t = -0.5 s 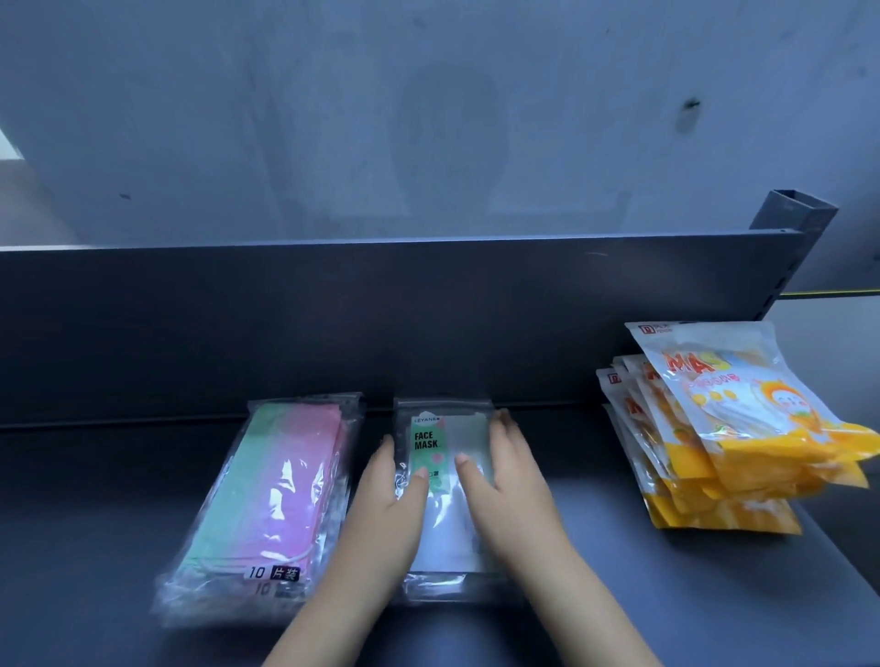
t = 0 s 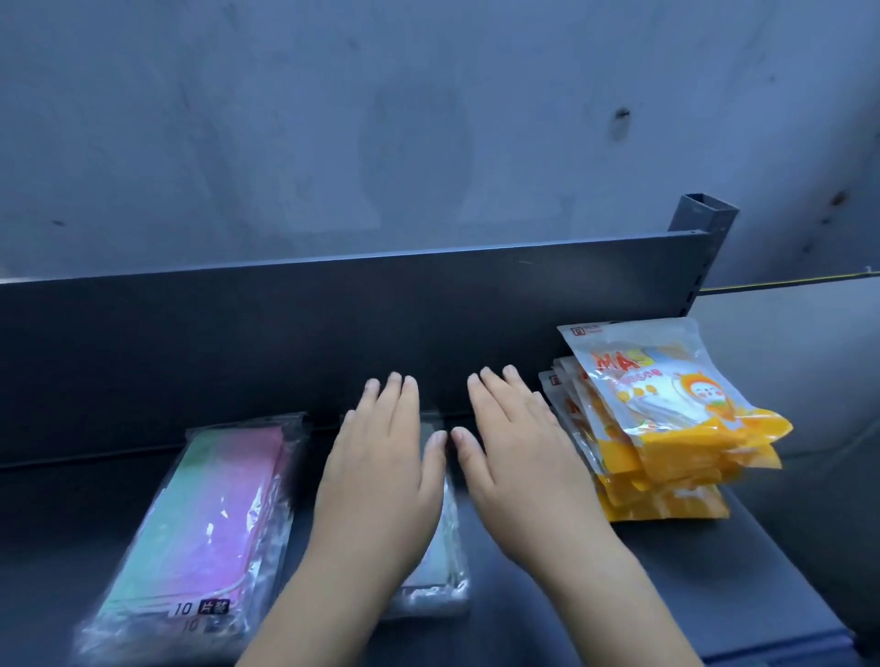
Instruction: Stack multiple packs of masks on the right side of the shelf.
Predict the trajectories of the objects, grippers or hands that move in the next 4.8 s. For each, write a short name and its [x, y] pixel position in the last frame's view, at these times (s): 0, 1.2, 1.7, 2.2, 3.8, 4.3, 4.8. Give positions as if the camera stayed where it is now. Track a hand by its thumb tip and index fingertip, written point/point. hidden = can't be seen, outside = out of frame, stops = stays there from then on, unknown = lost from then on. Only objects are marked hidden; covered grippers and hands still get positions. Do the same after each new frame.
stack of yellow and white mask packs: [660, 418] [661, 420] [561, 431] [565, 436] [559, 428] [565, 437] [572, 448]
left hand: [435, 430]/[406, 372] [603, 390]/[570, 358] [500, 385]/[445, 373] [504, 385]/[530, 409] [470, 382]/[485, 394] [485, 393]/[513, 397] [483, 385]/[530, 399]
right hand: [467, 425]/[472, 368] [679, 367]/[652, 393] [586, 383]/[572, 402] [587, 364]/[558, 396] [592, 363]/[590, 362] [597, 394]/[584, 394] [592, 399]/[577, 404]

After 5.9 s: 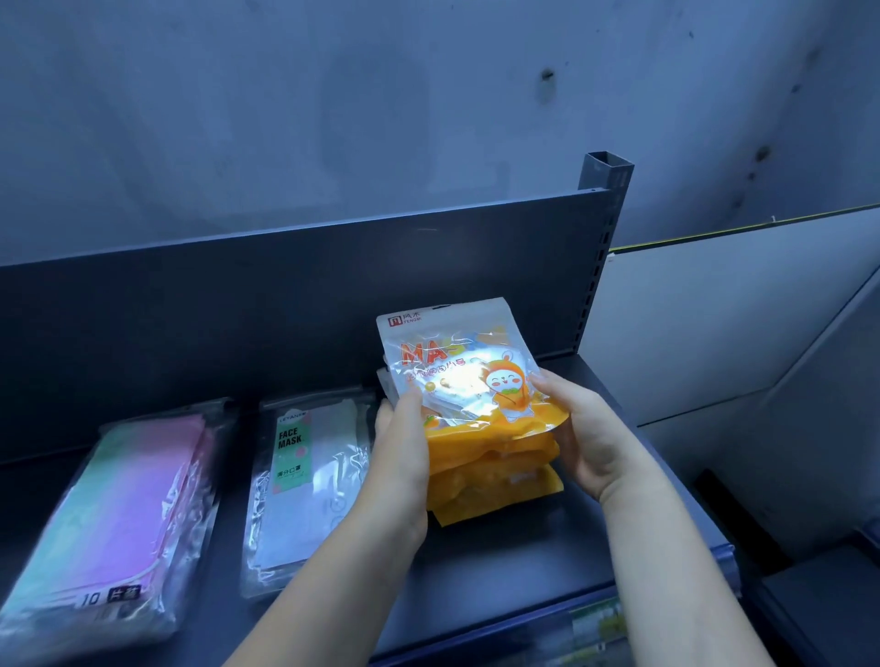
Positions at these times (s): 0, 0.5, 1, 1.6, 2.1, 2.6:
left hand: [423, 387]/[431, 387] [414, 393]/[439, 393] [427, 379]/[442, 386] [415, 373]/[435, 378] [432, 403]/[433, 377] [426, 395]/[431, 384]
right hand: [527, 372]/[501, 374] [529, 360]/[493, 371] [527, 359]/[497, 375] [523, 364]/[496, 373] [526, 357]/[504, 351] [529, 368]/[526, 344]

